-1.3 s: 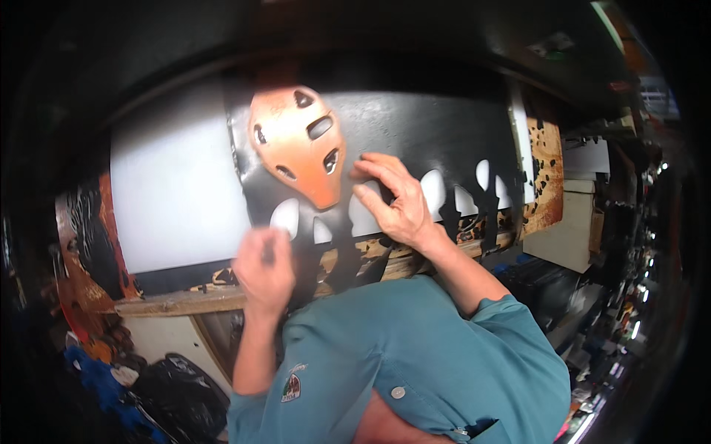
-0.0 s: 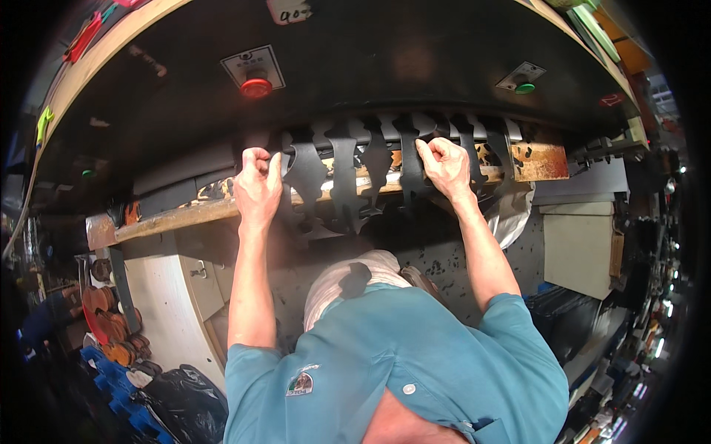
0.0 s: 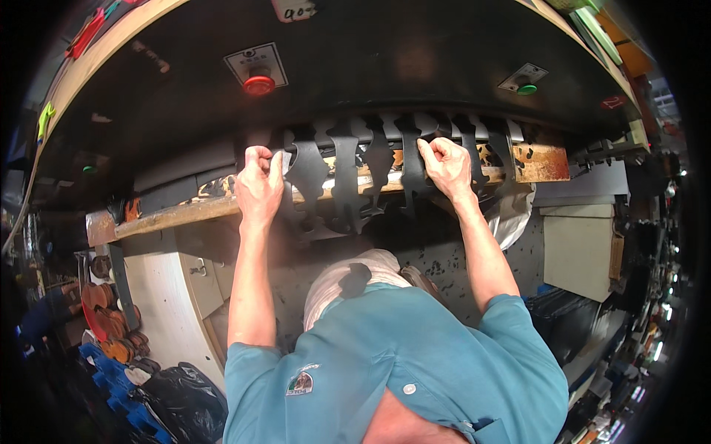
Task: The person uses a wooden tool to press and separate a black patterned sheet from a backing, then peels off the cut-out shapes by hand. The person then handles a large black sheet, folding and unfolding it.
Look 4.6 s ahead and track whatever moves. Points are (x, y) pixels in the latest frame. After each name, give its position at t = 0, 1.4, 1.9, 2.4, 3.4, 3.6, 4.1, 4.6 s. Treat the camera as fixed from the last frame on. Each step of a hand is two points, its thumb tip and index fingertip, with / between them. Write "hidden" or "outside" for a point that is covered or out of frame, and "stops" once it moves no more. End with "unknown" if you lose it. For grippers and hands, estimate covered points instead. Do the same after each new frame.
orange wooden cutting die: hidden (289, 80) (340, 70) (349, 95) (350, 111) hidden hidden hidden
large black sheet: (372, 166) (359, 173) (359, 173) (359, 173) (359, 173) (359, 173) (368, 182) (363, 175)
left hand: (277, 155)/(267, 156) (265, 138)/(257, 116) (305, 148)/(290, 115) (296, 144)/(287, 115) (299, 201)/(298, 198) (296, 196)/(294, 195) (344, 182)/(327, 175) (353, 188)/(347, 184)
right hand: (421, 144)/(432, 155) (297, 127)/(309, 83) (354, 112)/(363, 81) (360, 126)/(371, 88) (422, 101)/(433, 88) (497, 89)/(499, 93) (415, 176)/(422, 180) (408, 188)/(415, 191)

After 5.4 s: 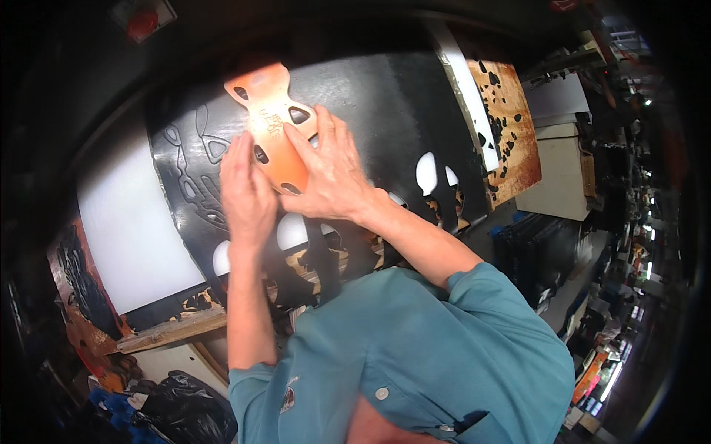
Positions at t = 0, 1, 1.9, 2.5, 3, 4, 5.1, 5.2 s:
orange wooden cutting die: (274, 124) (350, 86) (381, 126) hidden hidden (370, 108) (418, 75) (417, 76)
large black sheet: (350, 139) (350, 139) (350, 139) (350, 139) (369, 212) (340, 162) stops
left hand: (250, 167)/(245, 136) (275, 163)/(267, 141) (318, 250)/(321, 251) (317, 241)/(314, 242) (381, 208)/(358, 213) (366, 200)/(358, 204) (336, 140)/(335, 113) (336, 140)/(335, 114)
right hand: (286, 193)/(291, 123) (368, 155)/(365, 97) (400, 135)/(414, 107) (452, 175)/(452, 173) (422, 194)/(426, 186) (379, 150)/(396, 91) (426, 137)/(429, 87) (425, 139)/(428, 90)

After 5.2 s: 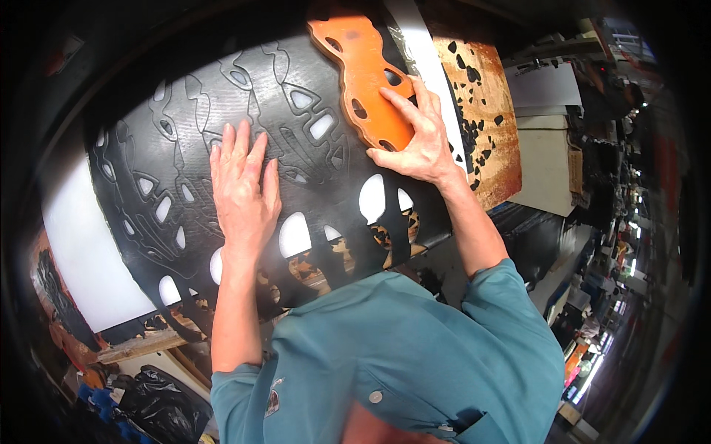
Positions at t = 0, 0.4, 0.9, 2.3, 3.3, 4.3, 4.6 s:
orange wooden cutting die: (366, 80) (372, 86) (397, 116) hidden (366, 89) (478, 119) (455, 103)
large black sheet: (289, 172) (289, 172) (289, 172) (311, 213) (269, 163) stops
left hand: (268, 163)/(263, 134) (263, 164)/(261, 139) (324, 267)/(324, 272) (315, 242)/(307, 247) (313, 233)/(308, 231) (340, 178)/(336, 153) (385, 159)/(387, 131)
right hand: (378, 153)/(385, 93) (365, 152)/(390, 89) (376, 148)/(409, 104) (407, 213)/(412, 213) (368, 160)/(388, 98) (465, 163)/(475, 120) (429, 167)/(457, 121)

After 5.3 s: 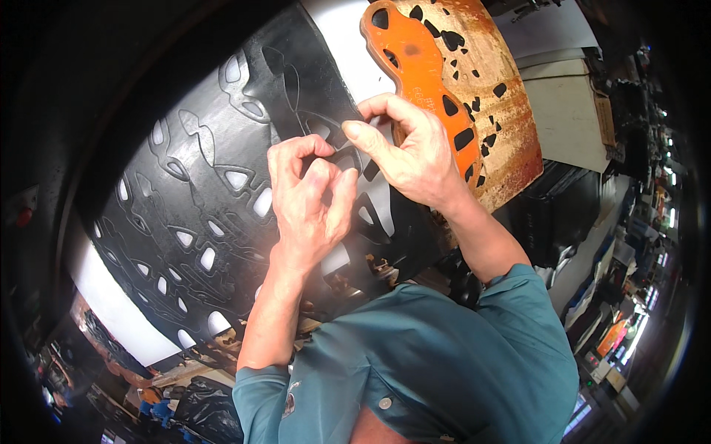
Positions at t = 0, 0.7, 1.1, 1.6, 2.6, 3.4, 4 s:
black patterned cut-out pieces: (322, 128) (231, 199) (328, 211) (407, 128) (327, 296) (276, 273) (265, 299)
left hand: (345, 173)/(334, 176) (165, 204)/(203, 209) (256, 172)/(296, 151) (307, 176)/(295, 147) (323, 268)/(293, 207) (311, 269)/(234, 217) (230, 294)/(210, 261)
right hand: (350, 128)/(364, 122) (370, 119)/(381, 81) (359, 213)/(353, 166) (483, 127)/(475, 101) (369, 279)/(354, 253) (336, 259)/(323, 239) (425, 55)/(413, 59)

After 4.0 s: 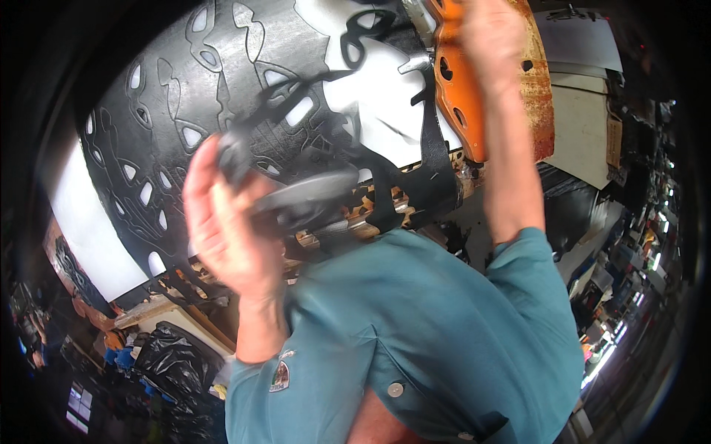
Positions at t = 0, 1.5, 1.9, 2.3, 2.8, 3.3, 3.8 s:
black patterned cut-out pieces: (278, 166) (46, 200) (142, 200) (144, 203) (151, 216) (151, 214) (145, 222)
left hand: (224, 182)/(211, 139) (167, 274)/(158, 258) (163, 268)/(170, 257) (149, 266)/(157, 259) (149, 260)/(162, 256) (147, 261)/(158, 251) (142, 260)/(151, 255)

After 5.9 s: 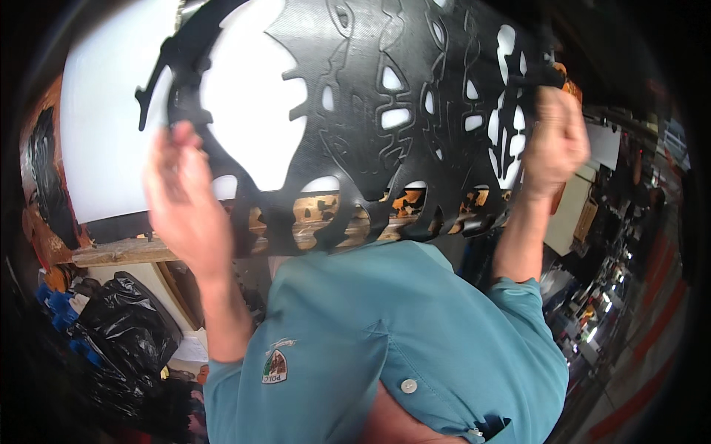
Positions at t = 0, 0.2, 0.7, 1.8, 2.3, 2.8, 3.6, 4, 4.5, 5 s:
large black sheet: (367, 128) (367, 128) (351, 142) (350, 78) (350, 78) (350, 78) (350, 78) (350, 78) (350, 78) (369, 103)
black patterned cut-out pieces: (544, 61) (422, 95) (407, 118) (406, 100) (393, 91) (401, 95) (466, 77) (435, 87) (444, 85) (443, 64)
left hand: (185, 153)/(169, 127) (333, 220)/(329, 199) (328, 191)/(339, 192) (419, 142)/(381, 117) (389, 124)/(367, 113) (330, 82)/(325, 105) (338, 114)/(318, 63) (414, 130)/(389, 102) (362, 72)/(348, 85) (324, 112)/(321, 154)
right hand: (541, 96)/(535, 96) (387, 150)/(395, 138) (372, 197)/(381, 164) (440, 107)/(398, 120) (402, 115)/(382, 129) (431, 96)/(398, 121) (528, 87)/(479, 94) (480, 104)/(440, 104) (505, 86)/(466, 78) (520, 59)/(500, 58)

